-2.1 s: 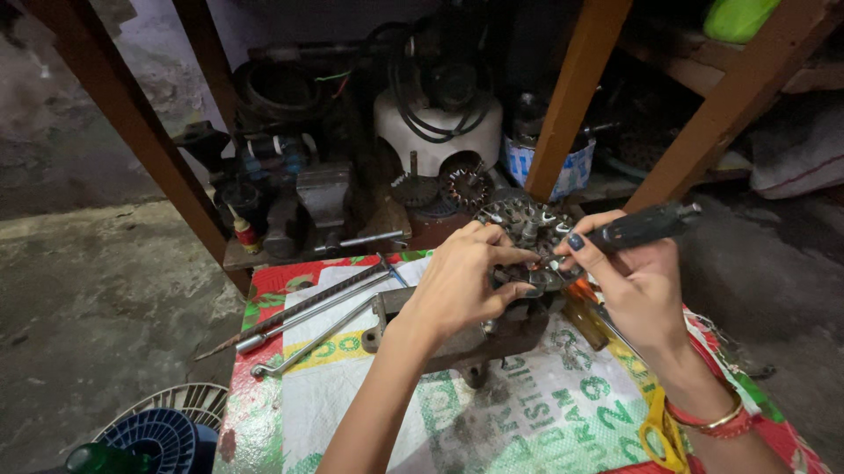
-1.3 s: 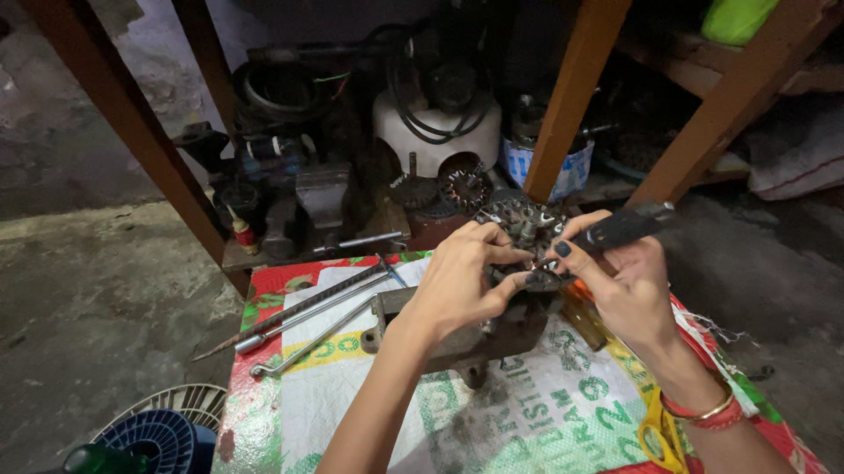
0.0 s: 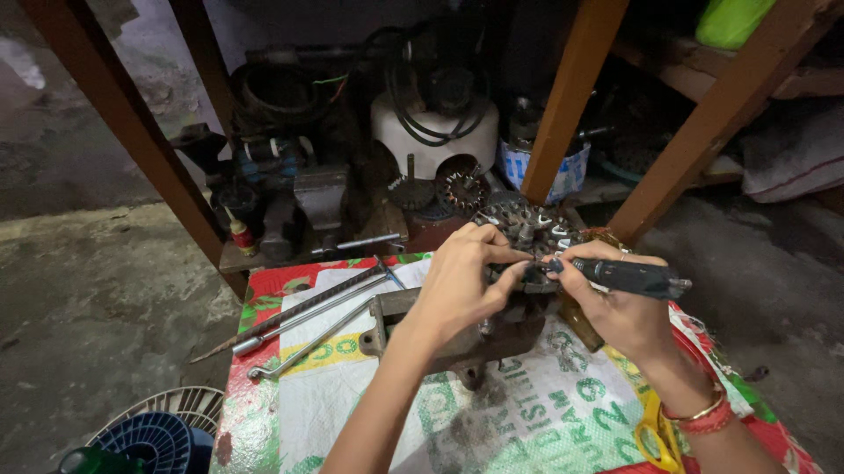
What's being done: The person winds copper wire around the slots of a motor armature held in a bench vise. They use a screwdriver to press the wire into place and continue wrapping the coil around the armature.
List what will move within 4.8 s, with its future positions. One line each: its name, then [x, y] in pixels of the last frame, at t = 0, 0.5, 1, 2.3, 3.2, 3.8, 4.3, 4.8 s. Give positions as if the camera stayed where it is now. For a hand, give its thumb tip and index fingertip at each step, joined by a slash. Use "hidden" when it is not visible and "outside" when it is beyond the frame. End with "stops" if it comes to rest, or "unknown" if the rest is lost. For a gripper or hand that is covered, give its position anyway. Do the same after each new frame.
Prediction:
black-handled screwdriver: [612, 275] [598, 205] [595, 182] [564, 202] [567, 222] [571, 218] [568, 213] [557, 223]
left hand: [522, 275]/[527, 256] [521, 271]/[528, 258] [515, 276]/[523, 262] [506, 284]/[507, 266] stops
right hand: [564, 266]/[561, 261] [562, 218]/[553, 227] [566, 189]/[556, 199] [541, 216]/[534, 220] [554, 246]/[540, 244] [559, 241]/[545, 240] [556, 239]/[543, 241] [548, 242]/[535, 241]

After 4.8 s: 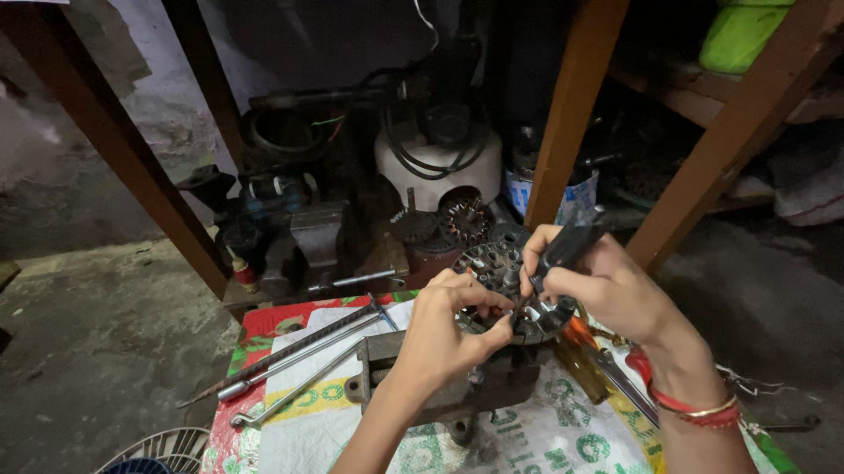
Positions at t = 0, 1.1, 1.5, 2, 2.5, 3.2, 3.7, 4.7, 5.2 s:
black-handled screwdriver: [559, 258] [580, 240] [569, 244] [582, 239] [574, 242] [567, 245] stops
left hand: [504, 325]/[508, 307] [506, 324]/[507, 304] [506, 323]/[509, 305] [507, 324]/[508, 305] [505, 325]/[507, 305] [504, 394]/[501, 364] [515, 419]/[512, 388] [506, 462]/[510, 429] outside/[501, 455]

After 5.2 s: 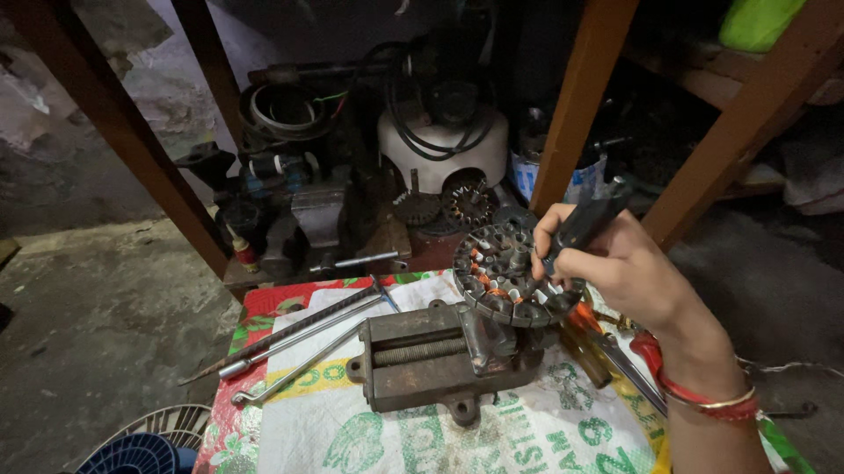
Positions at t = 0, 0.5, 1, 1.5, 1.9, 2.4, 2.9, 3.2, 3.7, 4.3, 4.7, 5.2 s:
black-handled screwdriver: [576, 233] [578, 231] [589, 227] [588, 225] [579, 224] [584, 221] [571, 222] [595, 215] [642, 233] [588, 288] stops
left hand: [491, 466]/[501, 436] outside/[479, 461] [509, 303]/[508, 286] [512, 302]/[512, 284] [510, 302]/[508, 284] [510, 302]/[510, 284] [509, 300]/[508, 284] [510, 300]/[511, 284] [507, 300]/[510, 283] [429, 323]/[410, 316] [502, 422]/[468, 330] [504, 435]/[468, 397]
right hand: [561, 262]/[546, 263] [559, 262]/[542, 263] [558, 260]/[546, 263] [563, 255]/[549, 255] [559, 253]/[546, 257] [557, 251]/[547, 254] [539, 260]/[533, 262] [560, 246]/[548, 249] [625, 246]/[627, 259] [609, 275]/[609, 263] [592, 280]/[587, 263] [570, 278]/[567, 260]

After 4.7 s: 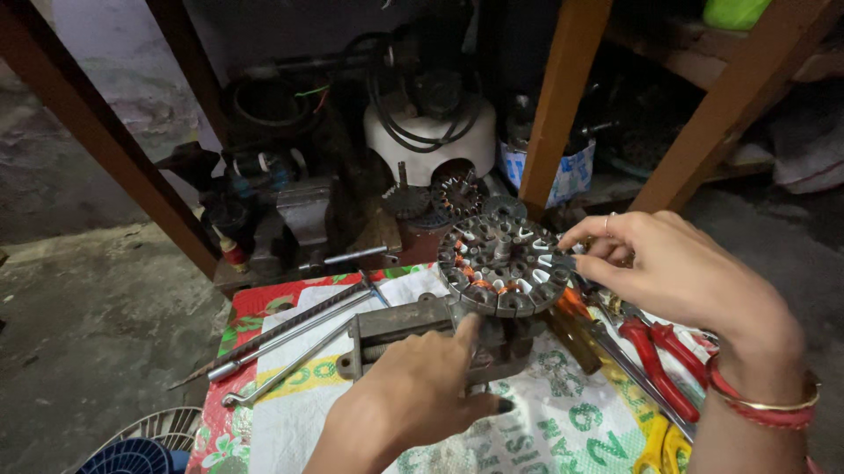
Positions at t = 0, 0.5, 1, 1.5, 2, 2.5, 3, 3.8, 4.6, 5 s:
thin copper wire: hidden hidden hidden [503, 284] [500, 274] [511, 267] [537, 272] [539, 291] [523, 294] [532, 296]
left hand: [497, 411]/[462, 322] [500, 423]/[464, 388] [468, 308]/[459, 303] [495, 286]/[483, 280] [490, 276]/[482, 274] [501, 314]/[514, 288] [559, 386]/[543, 298] [554, 341]/[547, 345] [517, 357]/[513, 355] [560, 341]/[558, 353]
right hand: [583, 266]/[578, 250] [560, 266]/[558, 248] [527, 280]/[511, 258] [507, 300]/[487, 270] [509, 287]/[495, 268] [517, 257]/[515, 244] [540, 254]/[531, 243] [553, 279]/[533, 271] [539, 288]/[516, 274] [531, 287]/[524, 279]

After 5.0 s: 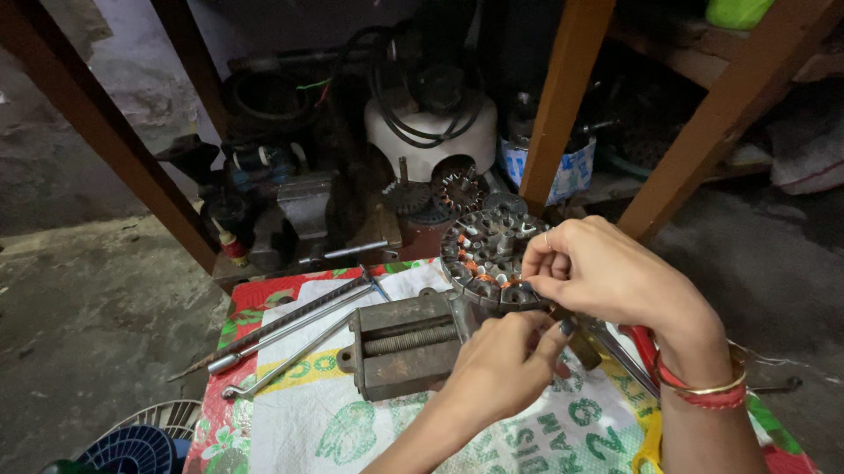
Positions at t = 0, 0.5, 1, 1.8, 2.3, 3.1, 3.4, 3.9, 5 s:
thin copper wire: [531, 292] [535, 292] [520, 296] [508, 290] [505, 289] [509, 285] [502, 276] [497, 288] [537, 284]
left hand: [559, 337]/[556, 350] [538, 307]/[550, 322] [522, 319]/[533, 340] [487, 311]/[496, 321] [490, 317]/[492, 327] [498, 309]/[501, 318] [474, 267]/[509, 283] [490, 282]/[516, 279] [631, 408]/[546, 312]
right hand: [530, 283]/[524, 275] [528, 276]/[531, 268] [525, 281]/[531, 283] [518, 275]/[522, 269] [516, 272]/[517, 266] [521, 275]/[515, 268] [516, 282]/[498, 264] [517, 275]/[502, 264] [541, 262]/[530, 258]

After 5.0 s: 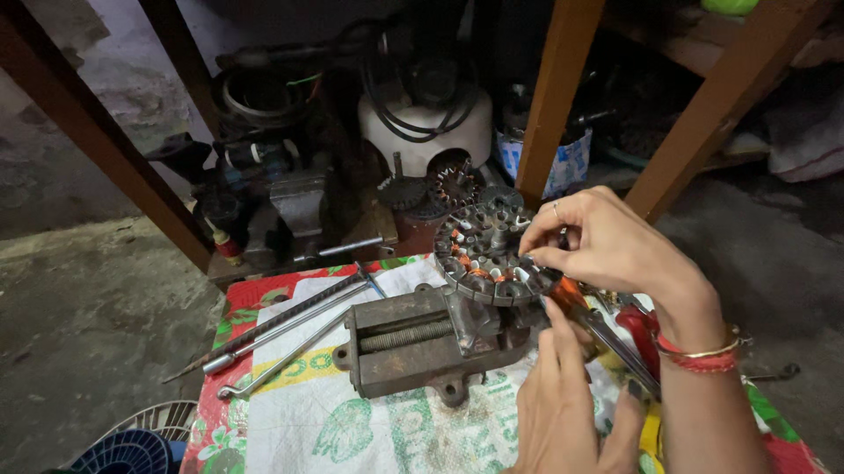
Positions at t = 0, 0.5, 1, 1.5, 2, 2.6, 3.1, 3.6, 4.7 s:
thin copper wire: [534, 278] [538, 285] [519, 289] [518, 298] [526, 293] [545, 298] [547, 275] [538, 318] [489, 389]
left hand: [630, 400]/[544, 305] [581, 354]/[558, 311] [520, 319]/[538, 334] [518, 322]/[538, 339] [524, 323]/[558, 326] [554, 326]/[577, 335] [541, 299]/[546, 286] [504, 277]/[509, 246] [492, 313]/[523, 269]
right hand: [538, 256]/[527, 251] [536, 268]/[523, 258] [535, 269]/[522, 258] [536, 283]/[514, 267] [523, 278]/[523, 267] [524, 281]/[526, 269] [535, 251]/[536, 271] [543, 240]/[550, 253] [564, 302]/[541, 289]

